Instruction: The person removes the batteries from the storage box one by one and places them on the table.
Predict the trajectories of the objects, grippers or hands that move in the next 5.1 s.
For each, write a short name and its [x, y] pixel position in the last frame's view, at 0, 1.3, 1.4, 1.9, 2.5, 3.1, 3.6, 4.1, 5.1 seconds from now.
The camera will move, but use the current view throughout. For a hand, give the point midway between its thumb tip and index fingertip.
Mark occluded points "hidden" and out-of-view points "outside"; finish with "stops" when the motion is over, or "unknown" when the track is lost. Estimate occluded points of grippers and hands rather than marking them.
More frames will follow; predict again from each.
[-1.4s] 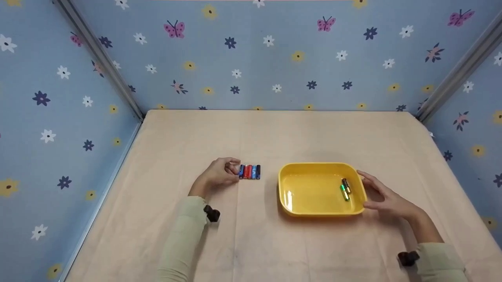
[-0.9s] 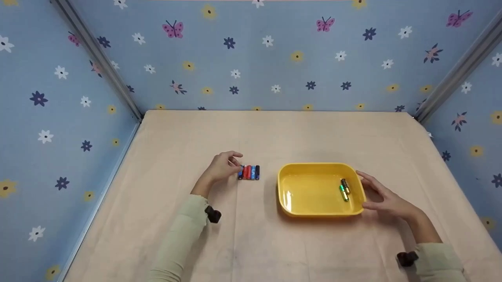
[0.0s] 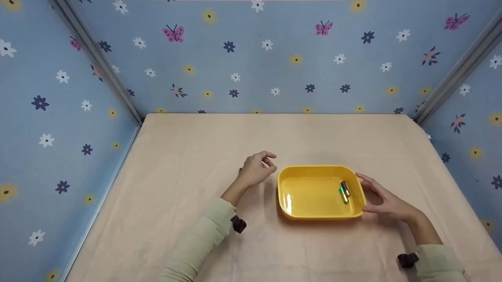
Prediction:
left hand: [270, 159] [320, 180] [323, 181] [332, 186] [336, 187] [335, 190] stops

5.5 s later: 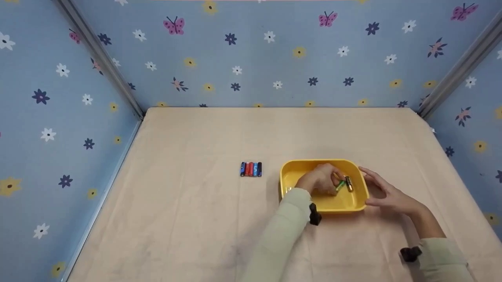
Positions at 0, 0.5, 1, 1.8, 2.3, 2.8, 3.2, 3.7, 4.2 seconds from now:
green battery: [340, 186] [341, 182] [338, 177] [312, 164] [286, 160] [258, 158] [246, 157] [238, 162] [238, 167]
left hand: [334, 186] [335, 181] [332, 177] [307, 163] [280, 159] [254, 156] [242, 155] [234, 160] [233, 165]

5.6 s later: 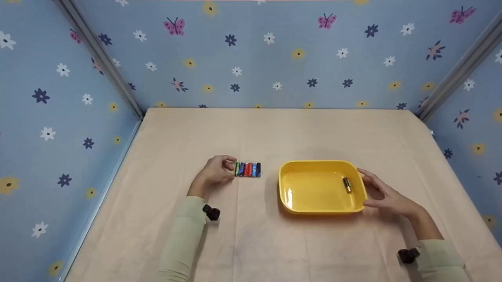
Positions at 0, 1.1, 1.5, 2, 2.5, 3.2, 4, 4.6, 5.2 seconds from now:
left hand: [229, 165] [249, 147] [272, 147] [292, 152] [309, 164] [320, 176] [331, 178] [340, 182] [342, 183]

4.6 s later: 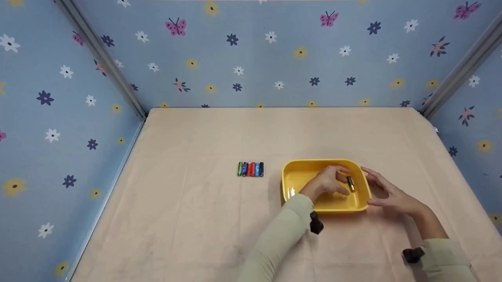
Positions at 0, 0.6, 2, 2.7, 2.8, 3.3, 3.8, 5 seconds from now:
black and gold battery: [351, 184] [351, 184] [347, 182] [344, 179] [344, 180] [335, 174] [314, 172] [252, 167]
left hand: [343, 181] [346, 182] [341, 180] [338, 176] [339, 177] [329, 172] [308, 169] [246, 164]

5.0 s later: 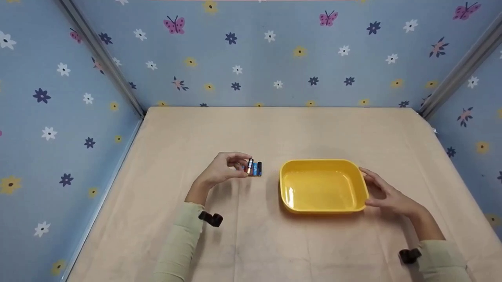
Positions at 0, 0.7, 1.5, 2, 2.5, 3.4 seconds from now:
black and gold battery: [249, 166] [230, 164] [232, 168] stops
left hand: [244, 163] [225, 162] [226, 164] [230, 165] [229, 165] [225, 164]

